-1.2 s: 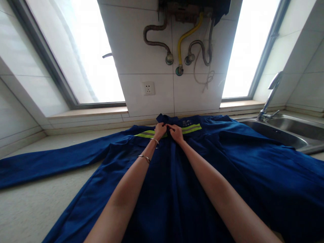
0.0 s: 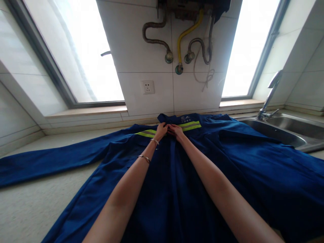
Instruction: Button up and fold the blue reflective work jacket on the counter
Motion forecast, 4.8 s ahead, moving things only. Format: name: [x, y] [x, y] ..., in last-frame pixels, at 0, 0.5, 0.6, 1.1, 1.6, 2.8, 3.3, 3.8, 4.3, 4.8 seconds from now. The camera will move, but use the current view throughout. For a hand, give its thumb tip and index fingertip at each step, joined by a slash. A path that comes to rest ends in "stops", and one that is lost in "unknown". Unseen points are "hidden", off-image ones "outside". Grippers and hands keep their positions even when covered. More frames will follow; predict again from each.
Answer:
blue work jacket with reflective stripes: [173, 163] [172, 164] [171, 163] [171, 167] [171, 170] [172, 170] [173, 171] [173, 168] stops
left hand: [168, 125]/[169, 126] [158, 119]/[156, 118] [162, 122]/[162, 125] unknown
right hand: [169, 125]/[170, 124] [173, 123]/[172, 122] [176, 124]/[174, 125] [168, 135]/[164, 132] [173, 127]/[170, 126] [186, 138]/[187, 137] [192, 136]/[189, 134] [191, 129]/[189, 128] [192, 128]/[190, 124] [190, 129]/[188, 124]

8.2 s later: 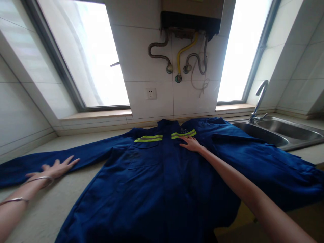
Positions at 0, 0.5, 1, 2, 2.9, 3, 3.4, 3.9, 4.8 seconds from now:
right hand: [180, 145]/[179, 137] [187, 132]/[183, 133] [186, 133]/[184, 133] [174, 153]/[165, 154] [171, 149]/[168, 150] [173, 145]/[170, 146] [176, 141]/[174, 142] [177, 141]/[174, 137] [177, 143]/[175, 142]

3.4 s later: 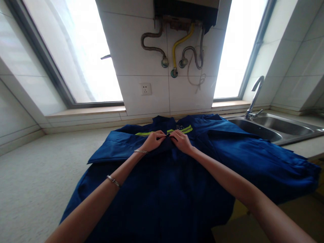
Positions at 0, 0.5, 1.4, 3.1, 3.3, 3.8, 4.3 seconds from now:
left hand: [166, 137]/[169, 139] [167, 138]/[169, 141] [170, 142]/[170, 140] [112, 141]/[111, 137] [133, 145]/[132, 140] [124, 149]/[128, 142] [129, 146]/[131, 142]
right hand: [171, 137]/[169, 138] [172, 137]/[168, 133] [172, 139]/[170, 138] [179, 133]/[178, 134] [178, 135]/[178, 132] [177, 135]/[176, 133] [224, 190]/[233, 203]

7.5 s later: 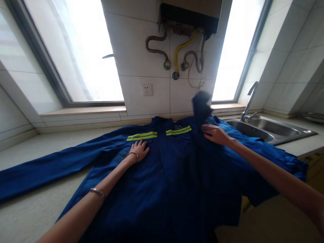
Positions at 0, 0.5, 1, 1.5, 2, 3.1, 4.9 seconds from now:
left hand: [149, 148]/[147, 142] [154, 150]/[161, 140] [159, 146]/[160, 147] [162, 146]/[163, 146] [162, 147]/[165, 146] [164, 151]/[167, 153] [157, 144]/[160, 145]
right hand: [205, 135]/[201, 132] [192, 149]/[184, 146] [165, 152]/[163, 150] [166, 151]/[165, 149] [167, 148]/[166, 147] [168, 151]/[166, 151] [248, 124]/[248, 130]

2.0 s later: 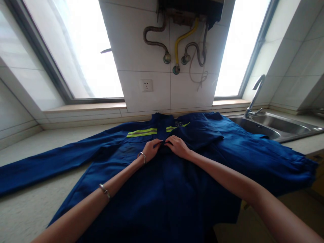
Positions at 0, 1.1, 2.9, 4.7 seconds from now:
blue work jacket with reflective stripes: [169, 162] [169, 162] [169, 159] [168, 173]
left hand: [161, 143]/[164, 142] [163, 148]/[166, 150] [156, 140]/[159, 141] outside
right hand: [165, 145]/[165, 143] [166, 147]/[164, 147] [252, 121]/[252, 126] [231, 171]/[228, 169]

